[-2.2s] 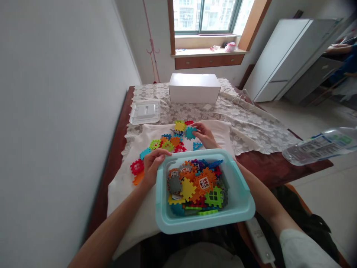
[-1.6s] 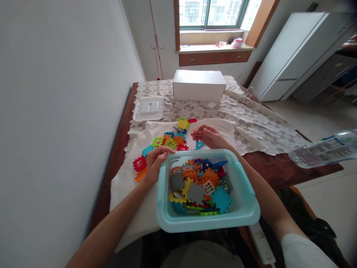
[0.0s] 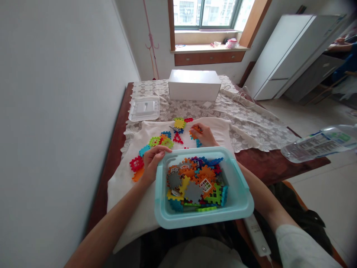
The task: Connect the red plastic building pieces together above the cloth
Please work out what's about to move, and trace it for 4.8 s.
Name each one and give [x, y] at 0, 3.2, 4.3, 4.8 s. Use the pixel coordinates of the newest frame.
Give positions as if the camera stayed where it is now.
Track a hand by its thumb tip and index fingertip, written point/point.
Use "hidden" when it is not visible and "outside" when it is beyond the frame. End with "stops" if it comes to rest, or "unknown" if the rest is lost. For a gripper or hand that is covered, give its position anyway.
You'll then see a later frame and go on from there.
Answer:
green window building piece: hidden [189, 135] [182, 136] [180, 138]
orange square building piece: [196, 130] [207, 201] stops
teal square building piece: [193, 134] [188, 203] stops
yellow square building piece: [179, 123] [198, 127] [185, 169] [185, 169]
gray window building piece: [178, 129] [195, 128] [195, 174] [195, 174]
right hand: [189, 130]/[191, 130] [194, 132]/[187, 130] [185, 140]/[180, 137] [183, 143]/[179, 136]

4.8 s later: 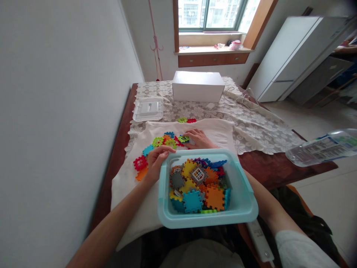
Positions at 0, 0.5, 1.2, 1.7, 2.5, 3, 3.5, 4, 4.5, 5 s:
red triangular building piece: [178, 141] [178, 141] [178, 141] [183, 141] [189, 138] [192, 139] [192, 139] [194, 134] [199, 139] [188, 140]
red triangular building piece: hidden hidden [190, 149] [190, 149] [196, 142] [197, 141] [197, 141] [198, 145] [204, 137] [194, 137]
green window building piece: [184, 138] [188, 150] [200, 181] stops
blue window building piece: [184, 141] [195, 156] [220, 190] stops
left hand: [169, 152]/[174, 153] [169, 152]/[174, 153] [170, 153]/[175, 155] [170, 152]/[175, 154] [169, 152]/[174, 155] [169, 152]/[174, 154] [170, 152]/[174, 155] [170, 151]/[174, 153] [170, 152]/[175, 153] [161, 145]/[175, 148]

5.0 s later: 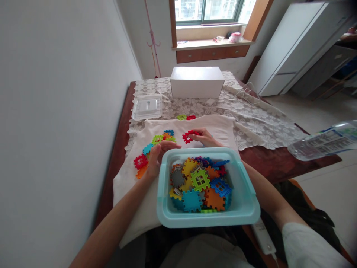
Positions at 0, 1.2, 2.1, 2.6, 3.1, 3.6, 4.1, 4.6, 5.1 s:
red triangular building piece: [194, 134] [198, 129] [192, 129] [191, 131] [191, 132] [191, 130] [195, 123] [195, 129] [192, 131]
left hand: [160, 143]/[175, 146] [191, 134]/[189, 132] [193, 137]/[190, 135] [192, 139]/[189, 132] [193, 139]/[188, 132] [193, 137]/[188, 133] [192, 137]/[188, 133] [188, 130]/[186, 128] [189, 130]/[186, 129]
right hand: [188, 136]/[188, 140] [195, 131]/[198, 129] [190, 131]/[192, 133] [190, 133]/[193, 137] [190, 135]/[191, 139] [191, 132]/[191, 137] [200, 122]/[195, 122] [194, 127]/[193, 130] [191, 130]/[191, 132]

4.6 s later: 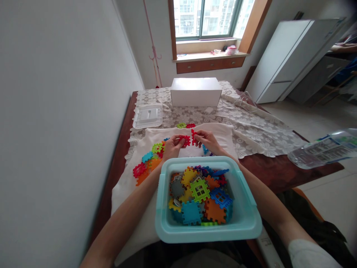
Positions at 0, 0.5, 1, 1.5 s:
right hand: [194, 136]/[193, 138] [191, 139]/[191, 141] [188, 142]/[190, 143] [188, 142]/[189, 143]

